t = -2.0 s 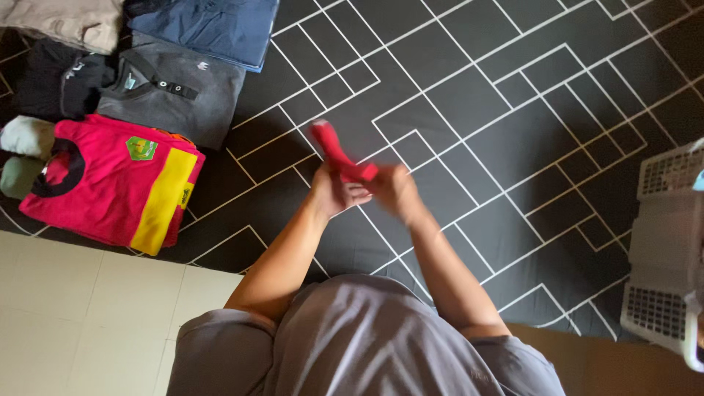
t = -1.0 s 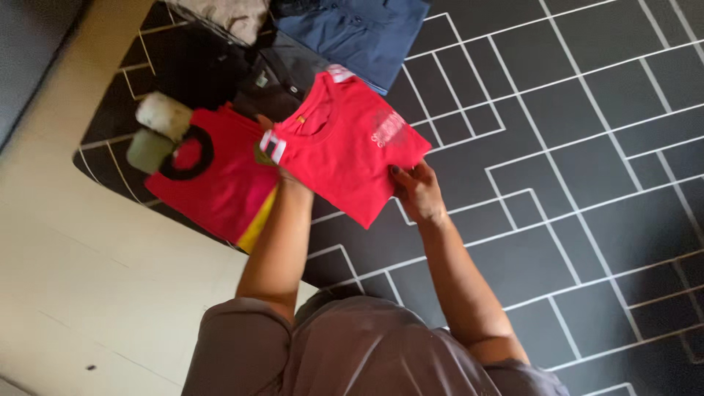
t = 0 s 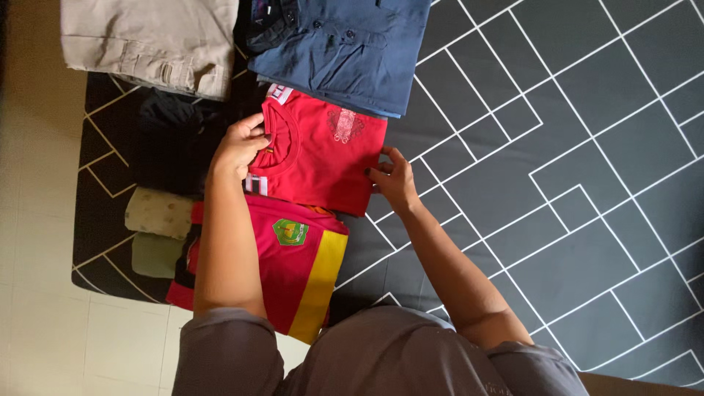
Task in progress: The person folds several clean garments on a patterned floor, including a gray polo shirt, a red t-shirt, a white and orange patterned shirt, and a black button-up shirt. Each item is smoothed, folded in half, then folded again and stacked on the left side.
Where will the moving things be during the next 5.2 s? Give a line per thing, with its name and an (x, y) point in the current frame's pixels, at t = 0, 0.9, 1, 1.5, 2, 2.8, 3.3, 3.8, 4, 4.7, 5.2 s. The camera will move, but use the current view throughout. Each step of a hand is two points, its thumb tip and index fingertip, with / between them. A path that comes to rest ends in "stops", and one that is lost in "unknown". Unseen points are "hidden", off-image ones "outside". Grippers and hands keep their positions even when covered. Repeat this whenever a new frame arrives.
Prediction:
white and orange patterned shirt: hidden hidden hidden hidden outside outside outside outside outside (675, 265) outside
left hand: (270, 140)/(273, 113) (334, 137)/(312, 97) (375, 157)/(354, 119) (554, 298)/(555, 259) (674, 378)/(679, 332) outside outside outside outside (549, 261)/(540, 242) outside
right hand: (368, 169)/(373, 148) (356, 205)/(379, 155) (399, 220)/(428, 176) (615, 319)/(663, 300) outside outside outside outside outside outside outside

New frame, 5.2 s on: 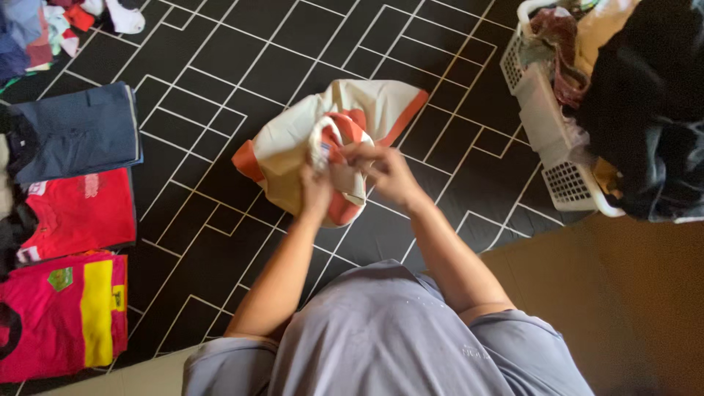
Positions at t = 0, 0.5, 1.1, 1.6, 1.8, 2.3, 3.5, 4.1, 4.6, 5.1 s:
white and orange patterned shirt: (328, 143) (341, 175) (330, 169) (318, 160) (314, 159) (310, 174) (305, 168) (326, 181) (331, 183) (323, 181)
left hand: (331, 159)/(325, 139) (309, 172)/(319, 151) (232, 179)/(248, 160) (253, 217)/(226, 214) (270, 210)/(250, 192) (244, 252)/(246, 245) (241, 239)/(224, 238) (266, 280)/(263, 273) (255, 239)/(250, 216) (234, 223)/(228, 227)
right hand: (360, 171)/(347, 154) (345, 184)/(335, 156) (393, 110)/(392, 100) (360, 165)/(360, 152) (380, 196)/(378, 176) (387, 151)/(388, 145) (382, 155)/(395, 158) (419, 206)/(428, 199) (434, 240)/(446, 238) (440, 169)/(434, 169)

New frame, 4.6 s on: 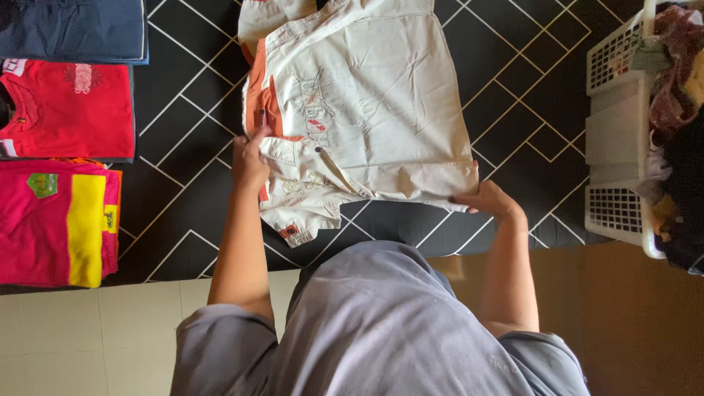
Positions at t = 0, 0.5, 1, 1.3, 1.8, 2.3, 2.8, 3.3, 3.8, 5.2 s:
white and orange patterned shirt: (357, 116) (347, 110) (337, 114) (335, 107) (335, 104) (340, 97) (343, 95) (345, 104) (335, 118) (339, 110)
left hand: (262, 156)/(261, 129) (238, 133)/(230, 135) (224, 109)/(215, 106) (220, 102)/(209, 98) (247, 129)/(242, 119) (306, 145)/(300, 129) (343, 179)/(347, 170) (331, 193)/(339, 174) (253, 191)/(238, 183) (249, 83)/(235, 59)
right hand: (452, 202)/(461, 203) (482, 130)/(473, 128) (446, 74)/(451, 78) (449, 74)/(455, 67) (435, 104)/(436, 97) (466, 117)/(468, 108) (439, 150)/(444, 156) (447, 169)/(448, 177) (442, 183)/(444, 195) (435, 13)/(434, 3)

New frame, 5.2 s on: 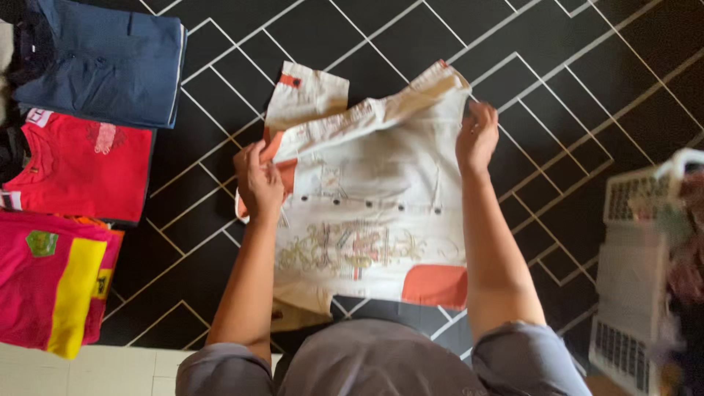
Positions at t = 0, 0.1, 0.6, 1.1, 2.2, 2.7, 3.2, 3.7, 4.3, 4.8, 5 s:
left hand: (270, 164)/(260, 143) (275, 155)/(259, 129) (267, 171)/(269, 165) (268, 169)/(271, 164) (267, 129)/(254, 123) (383, 205)/(396, 196) (429, 202)/(433, 199) (430, 196)/(431, 192) (423, 200)/(432, 195) (418, 202)/(429, 193) (417, 204)/(427, 194)
right hand: (472, 117)/(472, 108) (458, 86)/(462, 72) (476, 120)/(481, 110) (503, 198)/(495, 186) (470, 125)/(472, 122) (425, 210)/(423, 198) (440, 217)/(442, 209) (435, 207)/(442, 200) (434, 206)/(442, 191) (435, 206)/(438, 200) (434, 206)/(438, 199)

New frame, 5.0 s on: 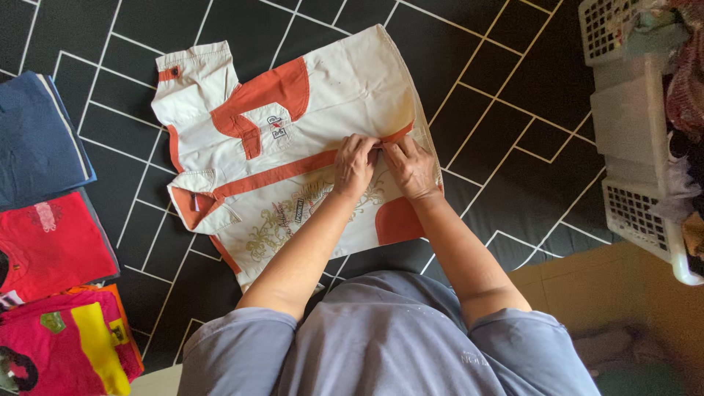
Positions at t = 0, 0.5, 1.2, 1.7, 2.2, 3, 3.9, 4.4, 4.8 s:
left hand: (370, 155)/(375, 141) (373, 157)/(373, 149) (372, 156)/(377, 150) (373, 177)/(381, 162) (306, 178)/(310, 168) (299, 165)/(300, 162) (297, 179)/(301, 169) (295, 179)/(295, 172) (296, 181)/(295, 176)
right hand: (386, 153)/(386, 145) (384, 155)/(386, 149) (398, 166)/(384, 151) (401, 176)/(392, 150) (371, 184)/(378, 152) (312, 186)/(311, 179) (307, 182)/(302, 171) (307, 182)/(309, 176) (304, 179)/(303, 175)

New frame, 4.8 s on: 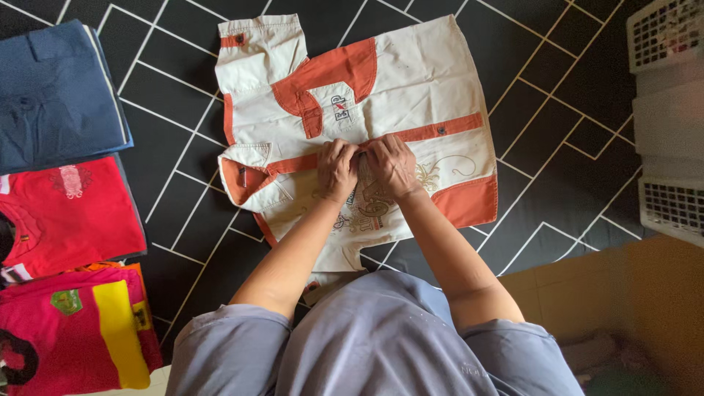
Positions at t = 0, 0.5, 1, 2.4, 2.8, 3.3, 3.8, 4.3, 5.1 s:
left hand: (357, 155)/(357, 150) (356, 154)/(356, 150) (351, 155)/(353, 151) (347, 162)/(354, 149) (351, 176)/(355, 159) (278, 176)/(285, 165) (280, 164)/(284, 155) (280, 154)/(280, 151) (276, 161)/(280, 156)
right hand: (368, 153)/(368, 147) (366, 151)/(372, 148) (367, 151)/(369, 145) (365, 164)/(362, 149) (376, 165)/(373, 157) (378, 159)/(373, 148) (295, 170)/(293, 164) (291, 170)/(289, 166) (292, 163)/(292, 149)

